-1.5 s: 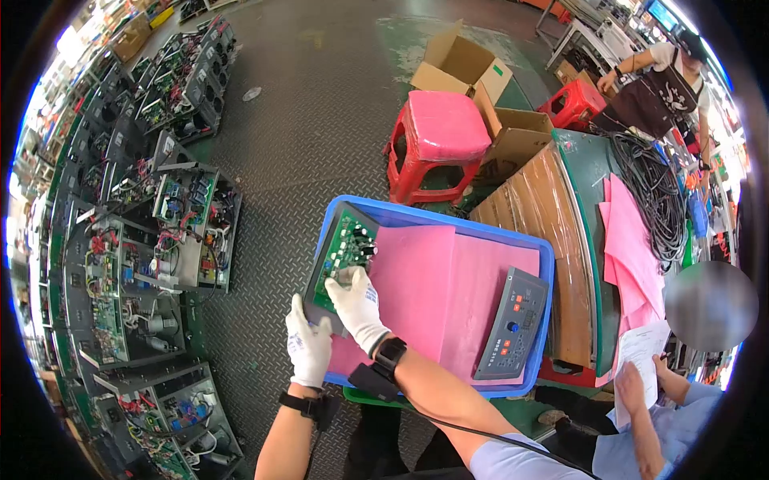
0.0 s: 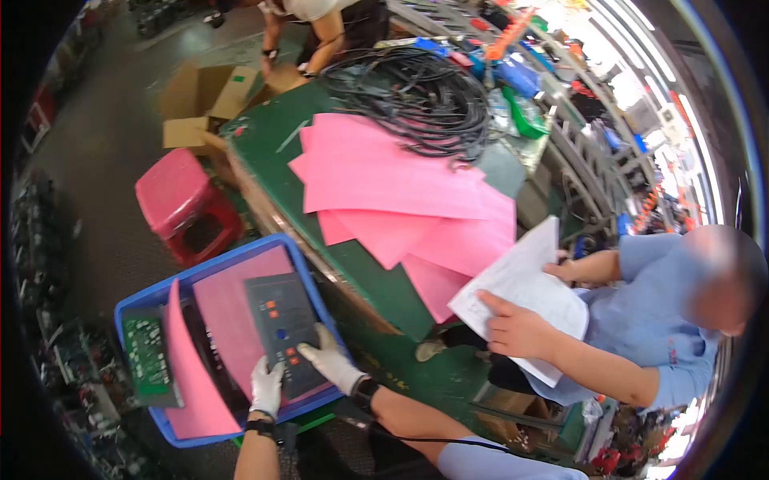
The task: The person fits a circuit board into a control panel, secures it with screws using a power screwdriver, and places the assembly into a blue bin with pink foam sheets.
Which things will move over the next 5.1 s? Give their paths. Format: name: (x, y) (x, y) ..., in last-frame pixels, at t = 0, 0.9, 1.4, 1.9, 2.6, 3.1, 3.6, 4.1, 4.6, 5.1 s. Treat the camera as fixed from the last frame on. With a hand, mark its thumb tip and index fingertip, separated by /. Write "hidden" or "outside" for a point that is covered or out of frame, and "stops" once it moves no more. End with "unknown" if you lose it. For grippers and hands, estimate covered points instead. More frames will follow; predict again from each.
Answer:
grey control panel with green circuit board: (287, 332) (254, 320) (268, 317) (162, 352) (175, 358) (163, 350) (173, 343) (172, 344) (170, 365) (175, 359)
left hand: (283, 364)/(282, 356) (237, 359)/(229, 344) (145, 375)/(121, 365) (196, 381)/(189, 372) (146, 371)/(134, 373) (137, 384)/(136, 383) (152, 376)/(151, 373) (158, 383)/(133, 375) (140, 387)/(166, 380) (195, 397)/(200, 383)
right hand: (302, 347)/(317, 325) (293, 340)/(299, 317) (303, 338)/(314, 314) (215, 370)/(221, 346) (217, 375)/(219, 358) (207, 367)/(210, 349) (213, 360)/(216, 343) (211, 359)/(215, 344) (238, 389)/(232, 355) (240, 332)/(232, 338)

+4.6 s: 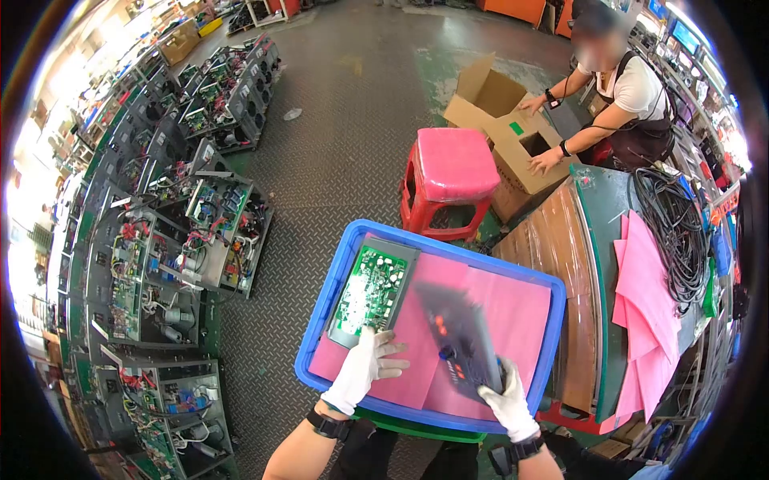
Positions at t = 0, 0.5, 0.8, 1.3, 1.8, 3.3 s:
grey control panel with green circuit board: (459, 340) (448, 331) (430, 320) (433, 315) (450, 327) hidden
left hand: (373, 329)/(390, 334) (408, 367)/(418, 356) (407, 365)/(415, 353) (412, 371)/(415, 386) (413, 423)/(417, 423) outside
right hand: (481, 391)/(496, 359) (500, 340)/(483, 339) (447, 343)/(452, 324) (455, 336)/(463, 320) (516, 457)/(511, 446) outside

